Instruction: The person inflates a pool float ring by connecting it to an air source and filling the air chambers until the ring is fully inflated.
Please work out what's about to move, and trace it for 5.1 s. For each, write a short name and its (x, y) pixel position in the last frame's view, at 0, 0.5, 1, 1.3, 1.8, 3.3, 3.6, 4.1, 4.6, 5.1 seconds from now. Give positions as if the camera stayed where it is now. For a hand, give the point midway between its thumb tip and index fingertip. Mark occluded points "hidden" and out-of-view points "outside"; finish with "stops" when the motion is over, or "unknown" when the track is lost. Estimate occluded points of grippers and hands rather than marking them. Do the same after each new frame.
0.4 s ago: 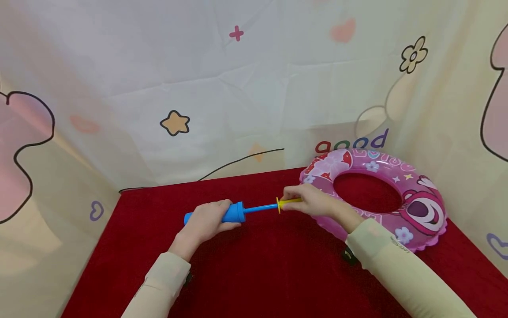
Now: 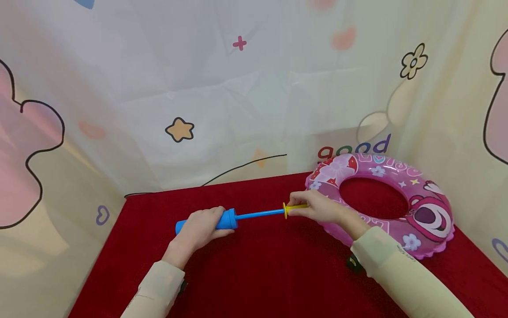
blue and yellow hand pump: (232, 218) (264, 217) (254, 219) (233, 220) (249, 216) (229, 216) (246, 214) (260, 215) (262, 217) (262, 219)
pink inflatable swim ring: (379, 205) (375, 208) (381, 207) (378, 207) (371, 211) (370, 210) (373, 210) (369, 211) stops
left hand: (233, 221) (267, 220) (255, 222) (235, 223) (252, 219) (231, 219) (249, 217) (263, 217) (266, 218) (266, 221)
right hand: (289, 208) (284, 214) (292, 211) (291, 210) (281, 211) (280, 208) (281, 209) (276, 212) (277, 214) (290, 212)

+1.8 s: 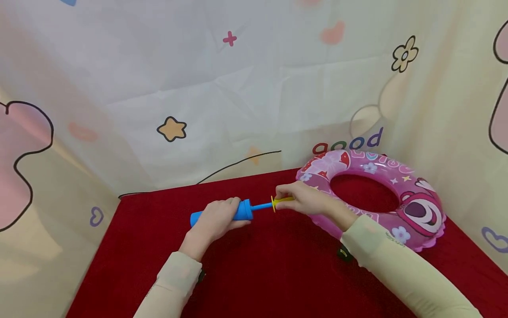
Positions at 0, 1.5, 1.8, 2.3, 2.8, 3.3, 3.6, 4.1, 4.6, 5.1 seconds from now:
blue and yellow hand pump: (245, 209) (223, 207) (242, 206) (258, 207) (260, 210) (260, 213) (262, 214) (259, 216) (236, 220) (218, 221)
left hand: (248, 214) (226, 213) (244, 211) (260, 212) (262, 213) (263, 216) (266, 215) (276, 211) (255, 212) (240, 209)
right hand: (279, 203) (278, 200) (278, 201) (273, 205) (274, 207) (288, 205) (302, 203) (303, 204) stops

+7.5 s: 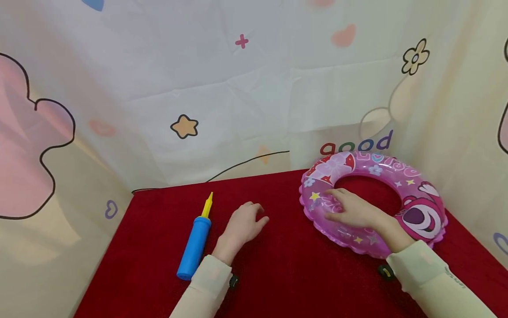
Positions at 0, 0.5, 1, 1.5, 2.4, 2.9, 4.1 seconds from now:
left hand: (268, 212) (308, 207) (311, 205) (312, 200) (314, 199) stops

